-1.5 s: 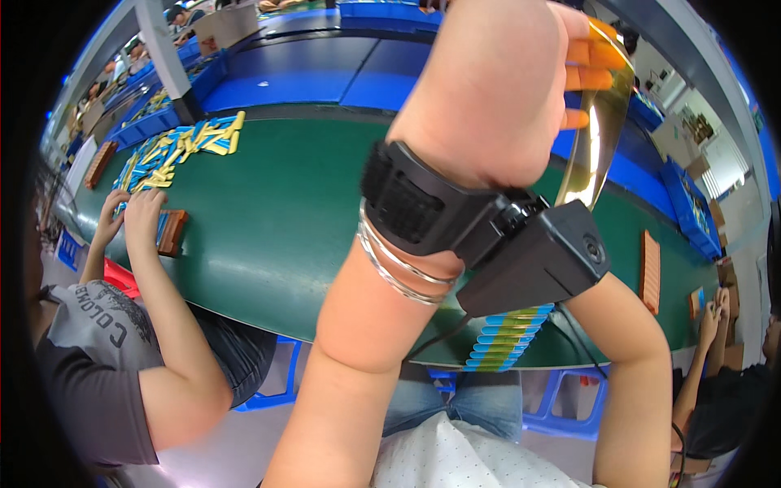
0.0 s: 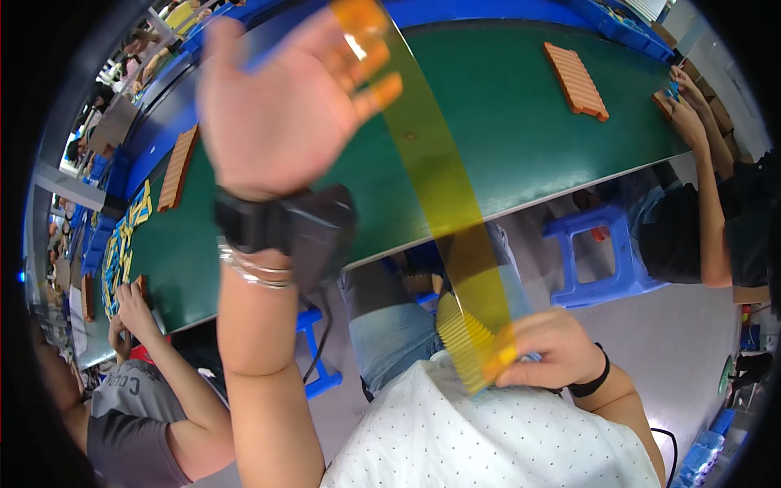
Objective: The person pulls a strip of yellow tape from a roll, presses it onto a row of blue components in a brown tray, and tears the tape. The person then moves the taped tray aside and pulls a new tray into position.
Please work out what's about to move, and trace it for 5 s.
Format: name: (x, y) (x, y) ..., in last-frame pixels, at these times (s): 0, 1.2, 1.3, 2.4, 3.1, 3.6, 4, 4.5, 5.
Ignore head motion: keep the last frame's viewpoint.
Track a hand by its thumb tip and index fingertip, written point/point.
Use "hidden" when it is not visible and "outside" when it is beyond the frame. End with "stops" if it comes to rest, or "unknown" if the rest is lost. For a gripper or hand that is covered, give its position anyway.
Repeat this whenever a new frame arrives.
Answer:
yellow tape strip with attached blue components: (439, 189) (300, 137) (299, 134) (233, 49) (247, 34) (242, 23) (225, 26) (239, 31) (218, 38)
left hand: (248, 12)/(388, 5) outside outside unknown
right hand: (500, 377)/(494, 358) (574, 116)/(616, 93) (574, 117)/(615, 91) (493, 232)/(524, 180) (480, 234)/(508, 190) (480, 246)/(509, 202) (488, 237)/(518, 193) (504, 235)/(533, 183) (505, 237)/(533, 185)

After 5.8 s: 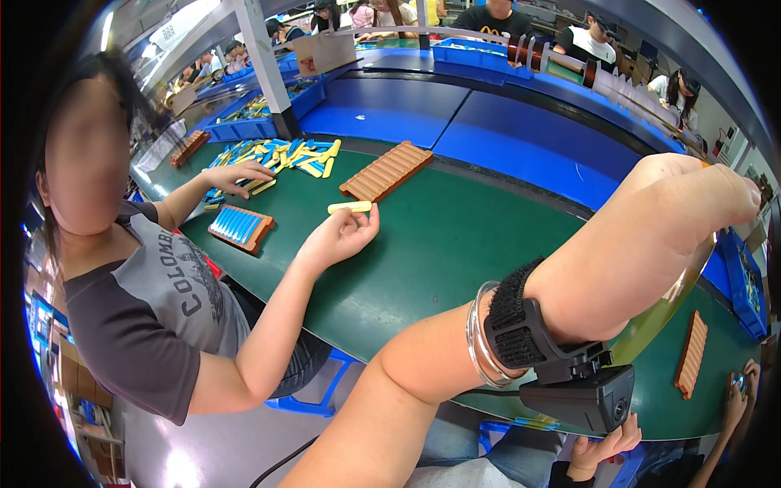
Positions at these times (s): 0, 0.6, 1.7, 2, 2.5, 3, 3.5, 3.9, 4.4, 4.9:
yellow tape strip with attached blue components: (665, 305) (674, 305) (645, 292) (649, 303) (610, 296) (587, 278) (626, 284) (584, 271) (588, 279) (577, 268)
left hand: (731, 186)/(723, 220) (739, 211)/(719, 238) (609, 93)/(655, 146) (611, 98)/(685, 163) (640, 104)/(647, 131) (639, 88)/(609, 98) (629, 173)/(656, 138) (628, 61)/(595, 90) (597, 65)/(618, 93) (557, 56)/(586, 78)
right hand: (577, 434)/(618, 411) (575, 423)/(618, 410) (564, 428)/(600, 410) (561, 430)/(600, 414) (610, 415)/(618, 404) (599, 382)/(603, 368) (592, 390)/(589, 388) (593, 389)/(584, 396) (591, 387)/(593, 378) (671, 354)/(698, 341)

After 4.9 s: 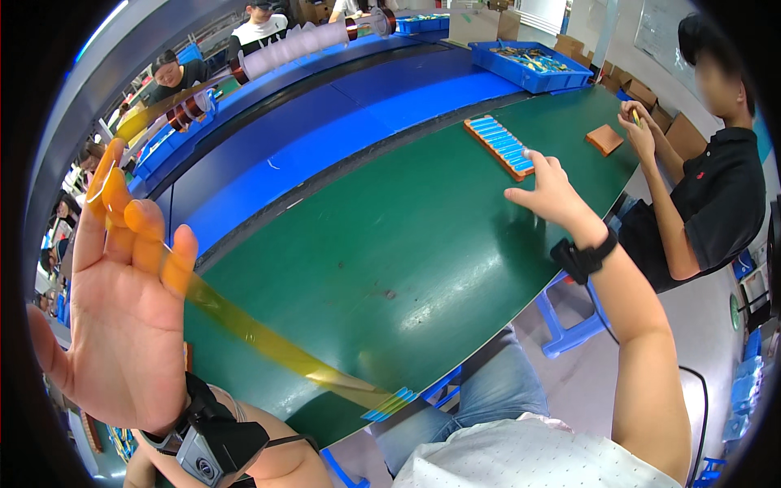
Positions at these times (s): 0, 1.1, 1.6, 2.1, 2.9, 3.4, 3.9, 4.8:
yellow tape strip with attached blue components: (232, 317) (255, 315) (261, 310) (254, 306) (301, 330) (293, 316) (305, 321) (296, 328)
brown tray of blue components: (500, 146) (352, 320) (355, 327) (341, 347) (352, 355) (327, 353) stops
right hand: (503, 194)/(522, 155) (404, 363)/(395, 267) (326, 318)/(330, 265) (357, 261)/(356, 245) (360, 296)/(343, 278) (374, 330)/(358, 301) (408, 409)/(383, 397) (407, 414)/(376, 395)

